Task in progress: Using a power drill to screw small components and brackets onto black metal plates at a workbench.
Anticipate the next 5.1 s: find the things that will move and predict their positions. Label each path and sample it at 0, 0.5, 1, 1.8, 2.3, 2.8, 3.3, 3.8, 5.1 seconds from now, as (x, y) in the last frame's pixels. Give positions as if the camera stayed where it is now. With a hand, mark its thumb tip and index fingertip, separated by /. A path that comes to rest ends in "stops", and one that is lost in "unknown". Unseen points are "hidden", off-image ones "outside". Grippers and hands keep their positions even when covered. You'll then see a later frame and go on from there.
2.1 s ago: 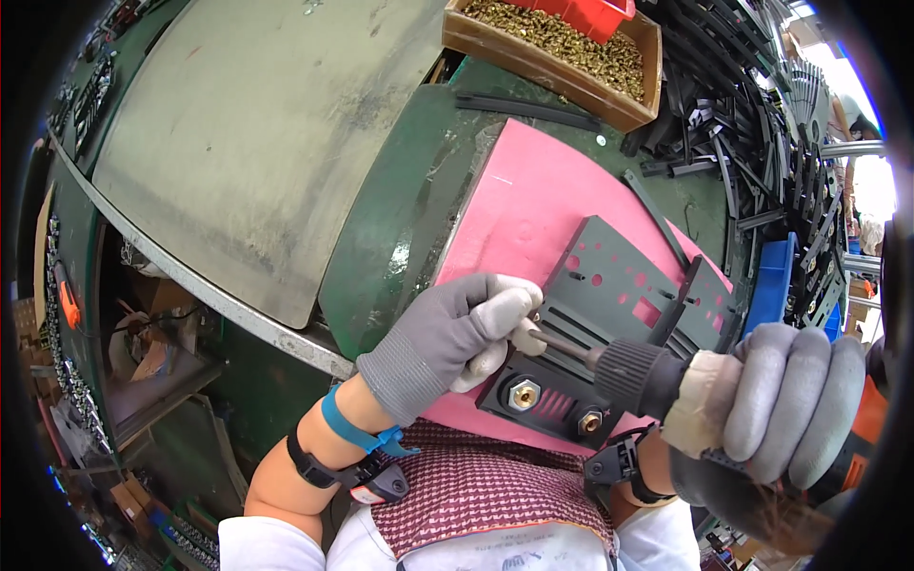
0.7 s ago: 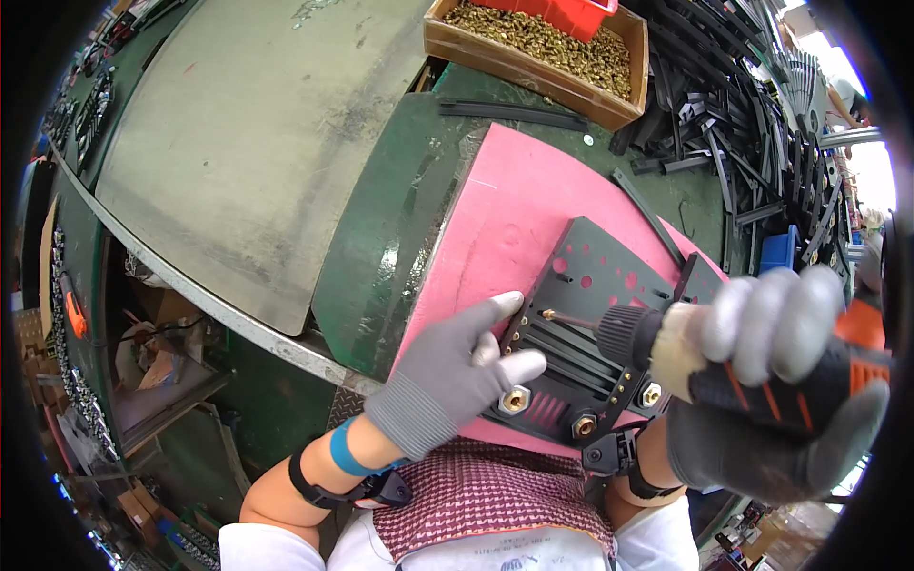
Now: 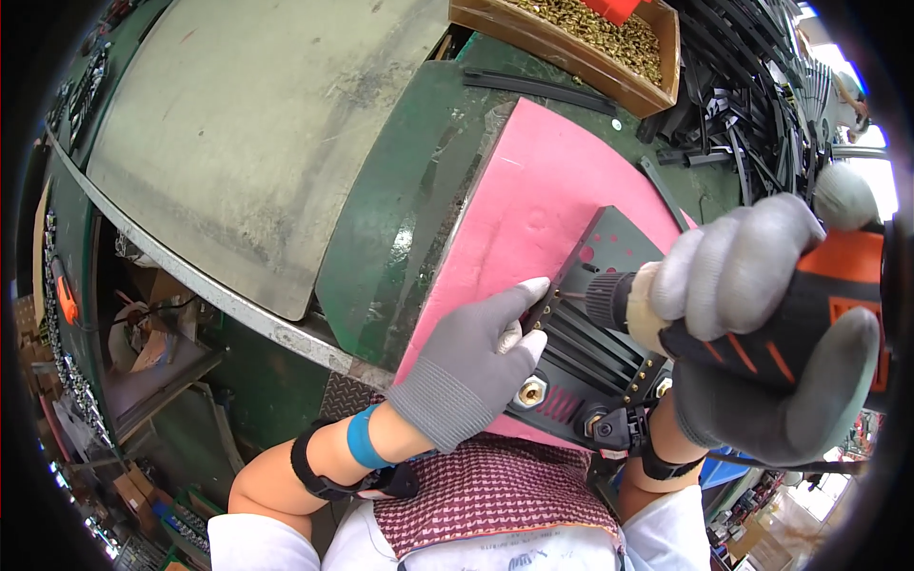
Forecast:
orange and black power drill: (743, 317) (778, 394) (848, 441) (794, 473) (805, 466) (797, 457) (790, 461) (785, 453) (801, 388)
black metal plate with slats: (593, 335) (611, 325) (601, 336) (553, 270) (571, 275) stops
handful of brass screws: hidden hidden hidden (447, 234) (671, 385) (684, 381) (678, 378) (671, 375) hidden
left hand: (536, 340)/(534, 289) (552, 345)/(554, 274) (549, 335)/(553, 272) (450, 185)/(474, 178) (693, 353)/(686, 346) (714, 347)/(664, 395) (722, 357)/(675, 386) (709, 338)/(668, 370) (651, 378)/(646, 345)

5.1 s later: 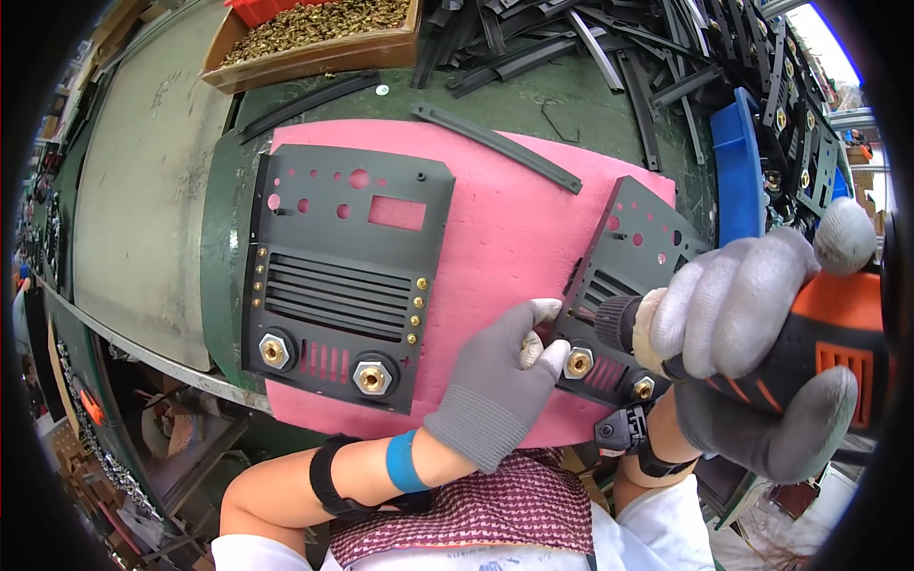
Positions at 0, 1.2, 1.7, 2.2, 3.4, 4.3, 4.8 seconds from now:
orange and black power drill: (750, 340) (786, 402) (777, 340) (761, 300) (778, 385) (784, 300) (782, 255)
black metal plate with slats: (628, 293) (646, 294) (634, 292) (624, 288) (650, 293) (632, 297) (629, 295)
left hand: (557, 349)/(550, 308) (542, 280)/(578, 317) (562, 342)/(562, 273) (562, 337)/(563, 281) (549, 263)/(573, 309) (571, 330)/(565, 272) (568, 328)/(565, 268)

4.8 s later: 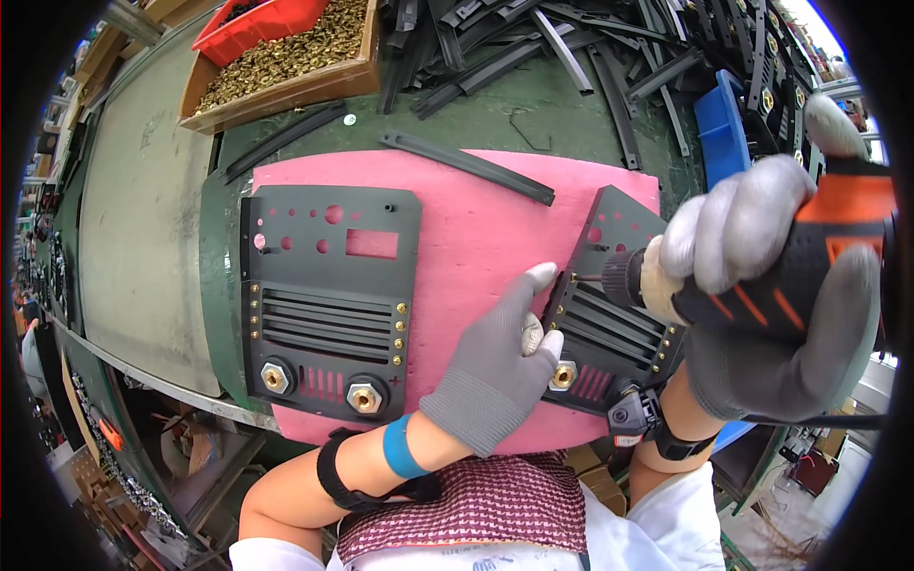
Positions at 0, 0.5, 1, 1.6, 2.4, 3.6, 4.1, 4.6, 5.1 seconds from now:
orange and black power drill: (757, 271) (755, 278) (769, 334) (759, 397) (779, 344) (766, 307) (837, 278) (837, 123) (837, 123)
black metal plate with slats: (611, 303) (619, 307) (615, 313) (615, 313) (615, 313) (613, 315) (597, 347) (604, 305) (402, 285)
left hand: (553, 338)/(548, 277) (555, 346)/(558, 282) (530, 301)/(542, 282) (506, 272)/(541, 293) (547, 321)/(538, 289) (559, 337)/(555, 287) (410, 299)/(435, 238) (270, 13)/outside (200, 186)/(219, 124)
right hand: (865, 278)/(807, 109) (858, 279)/(796, 85) (849, 410)/(843, 252) unknown

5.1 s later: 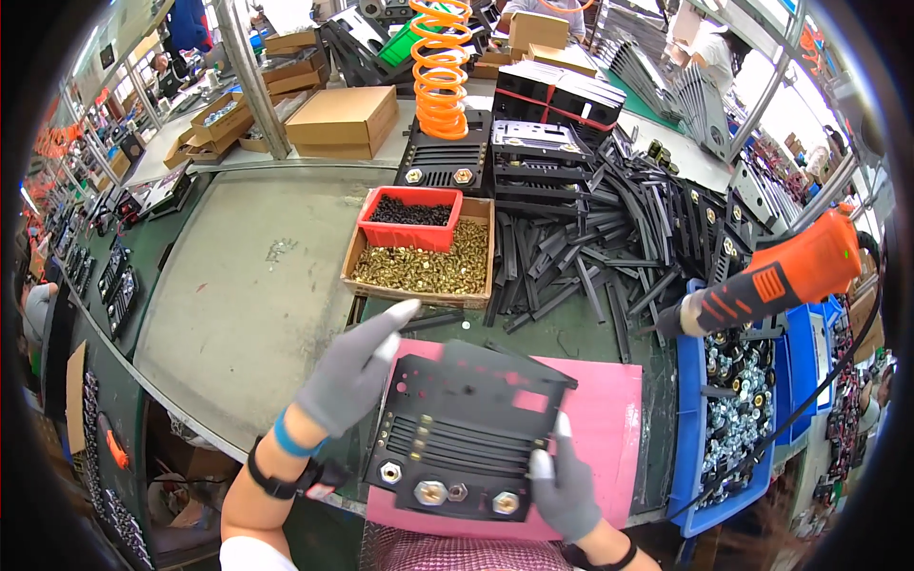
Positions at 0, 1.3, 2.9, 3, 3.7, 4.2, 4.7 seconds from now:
black metal plate with slats: (407, 421) (536, 126) (547, 159) (547, 159) hidden hidden hidden
black metal plate with slats: (478, 428) (539, 114) hidden hidden hidden hidden hidden
black metal strip: (426, 320) (426, 320) (482, 471) (484, 469) (480, 481) stops
bunch of black metal strips: hidden (542, 287) (523, 325) (519, 338) (514, 423) (499, 437) (499, 443)
left hand: (399, 346)/(411, 312) (491, 135)/(486, 131) (460, 477)/(477, 467) (462, 480)/(479, 469) (452, 505)/(444, 474) (469, 532)/(480, 510) (482, 512)/(492, 501)
right hand: (540, 458)/(564, 415) (594, 126)/(594, 131) (535, 306)/(530, 299) (531, 319)/(527, 312) (558, 461)/(556, 437) (542, 476)/(530, 459) (538, 467)/(530, 451)

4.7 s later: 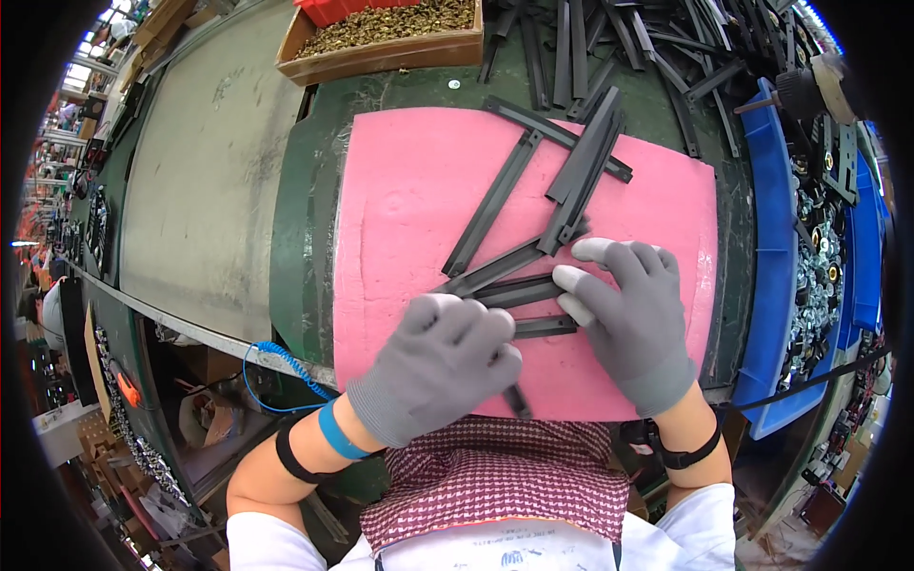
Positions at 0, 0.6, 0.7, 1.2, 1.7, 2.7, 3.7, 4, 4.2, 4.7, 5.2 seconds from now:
black metal strip: (526, 328) (526, 328) (526, 328) (525, 350) (501, 339) (454, 322) stops
bunch of black metal strips: (521, 264) (511, 288) (507, 292) (503, 316) (483, 313) (438, 304) (438, 304) (438, 304) (438, 304) (438, 304) (451, 305)
small bunch of black metal strips: (586, 164) (586, 164) (586, 164) (586, 164) (627, 277) (662, 285) (641, 309) (667, 289) (681, 277) (617, 295) (581, 303)
left hand: (498, 376)/(512, 358) (414, 342)/(389, 308) (425, 354)/(405, 314) (512, 386)/(497, 332) (464, 364)/(458, 311) (502, 207)/(512, 191) (610, 380)/(605, 311) (625, 359)/(633, 292) (621, 318)/(651, 272) (579, 392)/(609, 359) (436, 368)/(416, 318)
right hand: (581, 304)/(568, 275) (589, 320)/(582, 285) (588, 323)/(584, 289) (612, 263)/(586, 230) (649, 286)/(629, 229) (690, 323)/(690, 299) (647, 367)/(645, 348) (702, 271)/(695, 237) (705, 293)/(704, 264) (684, 290)/(685, 268) (545, 206)/(537, 198)

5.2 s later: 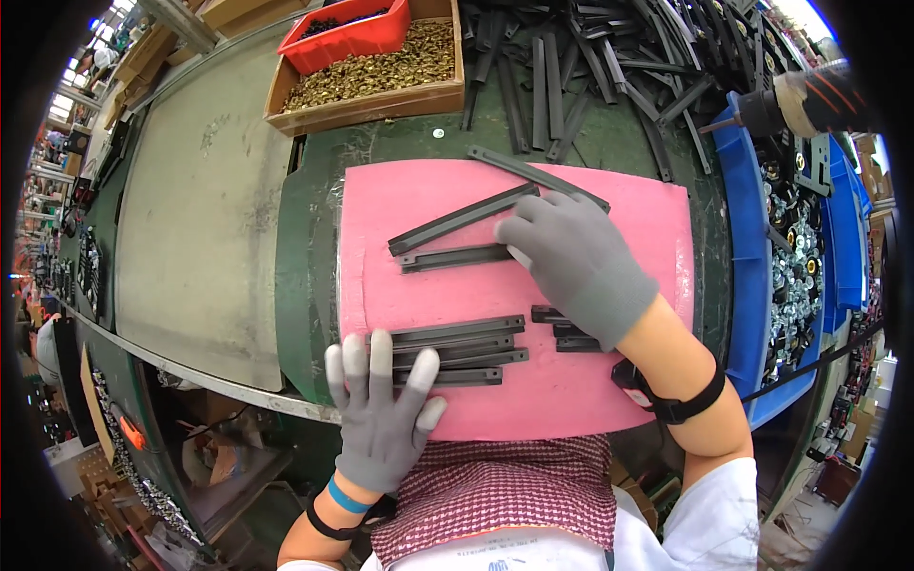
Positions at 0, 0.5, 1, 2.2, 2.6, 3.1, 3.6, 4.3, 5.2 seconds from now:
black metal plate with open window: (815, 159) (815, 159) (815, 159) (794, 92) (805, 135) (872, 217) (753, 294) (434, 320) (423, 345)
black metal plate with open window: hidden hidden hidden hidden hidden hidden (776, 328) (652, 322) (630, 308)
black metal strip: (457, 361) (463, 362) (446, 333) (458, 345) (458, 345) (413, 354) (441, 342) (441, 342) hidden
bunch of black metal strips: (450, 343) (445, 344) (436, 315) (454, 314) (438, 316) (427, 330) (439, 342) stops
small bunch of black metal strips: (568, 331) (600, 324) (612, 327) (612, 327) (612, 327) (612, 327) (622, 335) stops
left hand: (441, 401)/(418, 357) (468, 409)/(467, 394) (461, 373)/(450, 319) (449, 266)/(451, 242) (448, 370)/(383, 308) (583, 370)/(532, 310) (615, 400)/(612, 334) (379, 400)/(376, 342) (389, 79)/(366, 62)
right hand: (530, 245)/(522, 238) (650, 310)/(648, 294) (815, 208)/(823, 191) (753, 98)/(768, 74) (765, 123)/(773, 109) (850, 253)/(861, 226) (721, 404)/(748, 377) (602, 427)/(615, 374) (745, 282)/(750, 241)

